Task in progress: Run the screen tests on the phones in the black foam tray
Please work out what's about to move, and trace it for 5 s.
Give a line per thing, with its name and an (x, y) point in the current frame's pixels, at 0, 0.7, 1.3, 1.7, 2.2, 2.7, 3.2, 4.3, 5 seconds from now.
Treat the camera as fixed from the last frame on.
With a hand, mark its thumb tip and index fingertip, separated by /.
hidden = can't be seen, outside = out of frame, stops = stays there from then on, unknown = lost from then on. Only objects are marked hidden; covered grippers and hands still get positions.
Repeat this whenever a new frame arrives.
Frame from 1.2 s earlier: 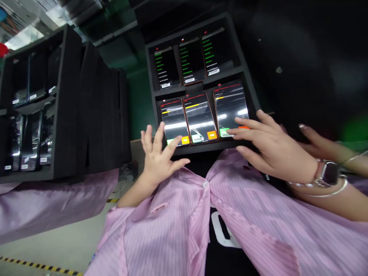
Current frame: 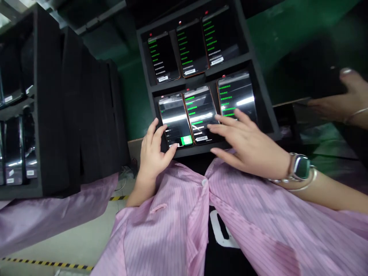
black foam tray of six orange-edged phones: (198, 81) (201, 74) (203, 68) (209, 71) (203, 74) (205, 63) (202, 64) (195, 84) (195, 88)
right hand: (214, 148)/(207, 130) (287, 100)/(274, 82) (277, 127)/(284, 104) (281, 124)/(281, 105) (323, 122)/(330, 93) (342, 113)/outside (327, 106)/(365, 98) (266, 116)/(296, 73) (199, 65)/(190, 63)

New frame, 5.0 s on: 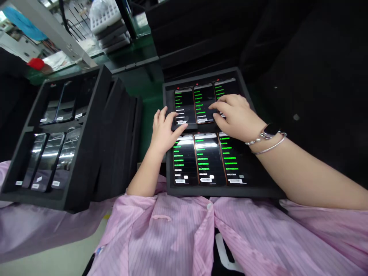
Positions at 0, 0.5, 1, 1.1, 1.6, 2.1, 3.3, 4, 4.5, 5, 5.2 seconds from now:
black foam tray of six orange-edged phones: (208, 129) (208, 129) (208, 129) (208, 129) (208, 129) (208, 129) (208, 129) (207, 127) (217, 119) (212, 120) (207, 126)
left hand: (188, 125)/(179, 116) (188, 117)/(179, 107) (188, 114)/(179, 101) (187, 114)/(178, 100) (182, 112)/(176, 100) (184, 78)/(184, 78) (181, 114)/(176, 105) (170, 118)/(168, 110) (155, 161)/(160, 138) (174, 176)/(163, 141) (173, 171)/(164, 144)
right hand: (213, 114)/(206, 109) (206, 109)/(206, 104) (242, 99)/(230, 97) (243, 100)/(230, 99) (237, 99)/(236, 89) (224, 71)/(220, 70) (236, 102)/(225, 102) (246, 111)/(245, 101) (336, 132)/(319, 108) (285, 162)/(287, 137) (267, 159)/(268, 137)

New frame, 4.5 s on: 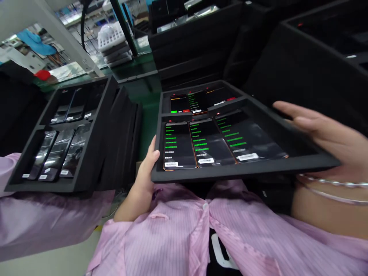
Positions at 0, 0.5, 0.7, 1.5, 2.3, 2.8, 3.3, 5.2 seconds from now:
black foam tray of six orange-edged phones: (204, 117) (202, 119) (198, 126) (199, 127) (199, 127) (199, 127) (199, 126) (204, 118)
left hand: (154, 150)/(159, 135) (171, 167)/(161, 138) (169, 165)/(162, 142) (181, 117)/(173, 108) (178, 121)/(175, 114) (179, 121)/(175, 112) (160, 123)/(161, 118) (161, 166)/(156, 138)
right hand: (286, 122)/(276, 107) (259, 150)/(259, 131) (247, 151)/(247, 133) (222, 109)/(215, 104) (211, 113)/(205, 109) (202, 118)/(197, 112) (230, 111)/(231, 102) (268, 144)/(262, 123)

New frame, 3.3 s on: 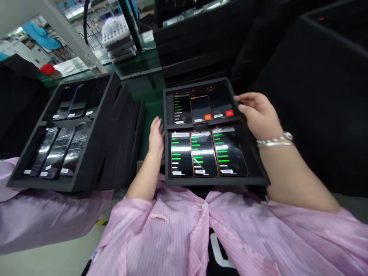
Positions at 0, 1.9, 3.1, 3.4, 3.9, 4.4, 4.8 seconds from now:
black foam tray of six orange-edged phones: (203, 127) (209, 120) (204, 131) stops
left hand: (162, 123)/(163, 118) (162, 171)/(158, 140) (184, 143)/(174, 123) (184, 123)/(182, 115) (185, 124)/(181, 120) (185, 124)/(180, 117) (186, 124)/(179, 113)
right hand: (237, 112)/(238, 103) (278, 151)/(273, 127) unknown

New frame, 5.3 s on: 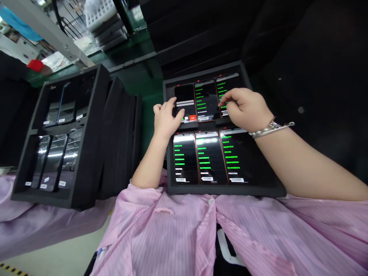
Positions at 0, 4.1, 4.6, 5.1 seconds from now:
black foam tray of six orange-edged phones: (209, 126) hidden hidden outside
left hand: (182, 111)/(177, 98) outside (216, 152)/(223, 135) (192, 135)/(195, 122)

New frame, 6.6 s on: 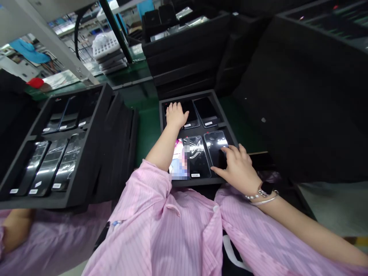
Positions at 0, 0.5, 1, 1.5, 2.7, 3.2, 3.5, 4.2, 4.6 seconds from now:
left hand: (189, 112)/(182, 103) (177, 110)/(182, 101) (177, 112)/(178, 103) (195, 112)/(195, 109) (175, 143)/(172, 135) (170, 111)/(164, 106) (168, 107)/(161, 100) (181, 175)/(168, 159) (185, 178)/(175, 163)
right hand: (213, 164)/(221, 149) (206, 128)/(211, 115) (199, 117)/(207, 108) (201, 116)/(207, 104) (200, 150)/(202, 138) (190, 112)/(196, 105) (197, 105)/(204, 85) (212, 183)/(204, 170) (205, 188)/(198, 176)

